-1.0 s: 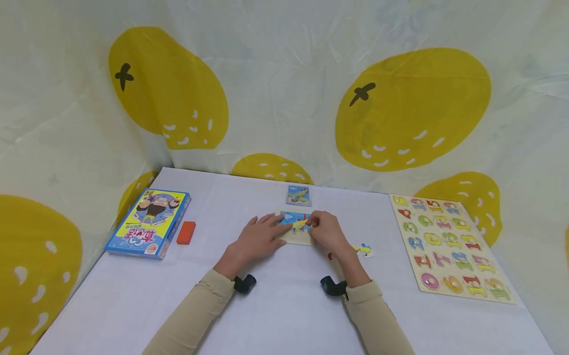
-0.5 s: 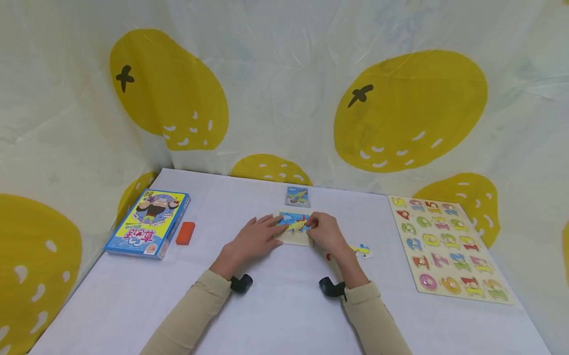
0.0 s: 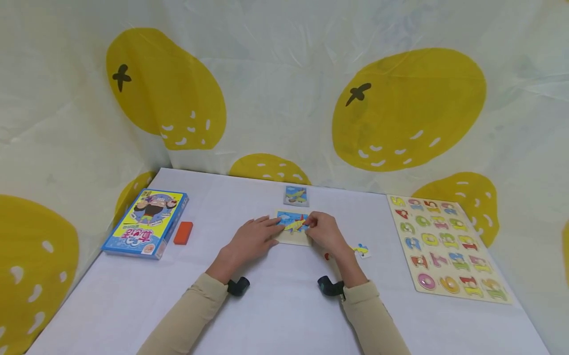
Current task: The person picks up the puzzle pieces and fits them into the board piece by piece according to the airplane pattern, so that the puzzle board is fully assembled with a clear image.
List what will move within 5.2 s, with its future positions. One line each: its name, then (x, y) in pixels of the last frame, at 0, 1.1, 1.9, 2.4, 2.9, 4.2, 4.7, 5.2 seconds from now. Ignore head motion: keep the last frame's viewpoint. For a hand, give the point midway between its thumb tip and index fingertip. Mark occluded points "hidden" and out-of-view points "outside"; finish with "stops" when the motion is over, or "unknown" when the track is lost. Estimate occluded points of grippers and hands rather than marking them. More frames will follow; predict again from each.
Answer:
white and red puzzle piece: (326, 256) (326, 256) (321, 243) (310, 236) (294, 235) (281, 235) stops
right hand: (312, 230) (331, 251) (325, 248) (317, 236) (304, 234) (291, 233) (293, 233) (296, 233)

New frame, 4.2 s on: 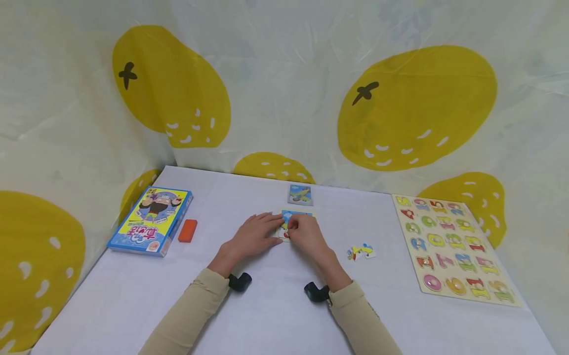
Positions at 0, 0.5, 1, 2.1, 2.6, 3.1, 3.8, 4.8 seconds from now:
yellow, red and blue puzzle piece: (354, 253) (354, 253) (354, 253) (354, 253) (354, 253) (353, 251) (353, 251) (325, 241)
right hand: (296, 232) (297, 232) (301, 232) (327, 235) (355, 241) (359, 253) (359, 253) (335, 243)

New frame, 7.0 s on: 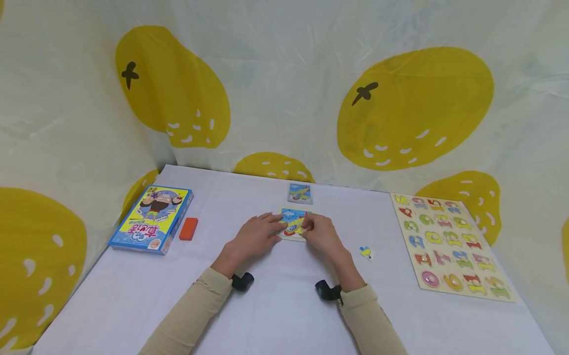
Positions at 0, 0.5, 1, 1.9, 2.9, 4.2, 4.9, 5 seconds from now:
blue, yellow and white puzzle piece: (366, 252) (366, 252) (366, 252) (366, 252) (364, 250) (318, 233) (306, 232) (305, 232)
right hand: (308, 233) (309, 232) (309, 232) (364, 246) (368, 254) (328, 232) (315, 231) (315, 231)

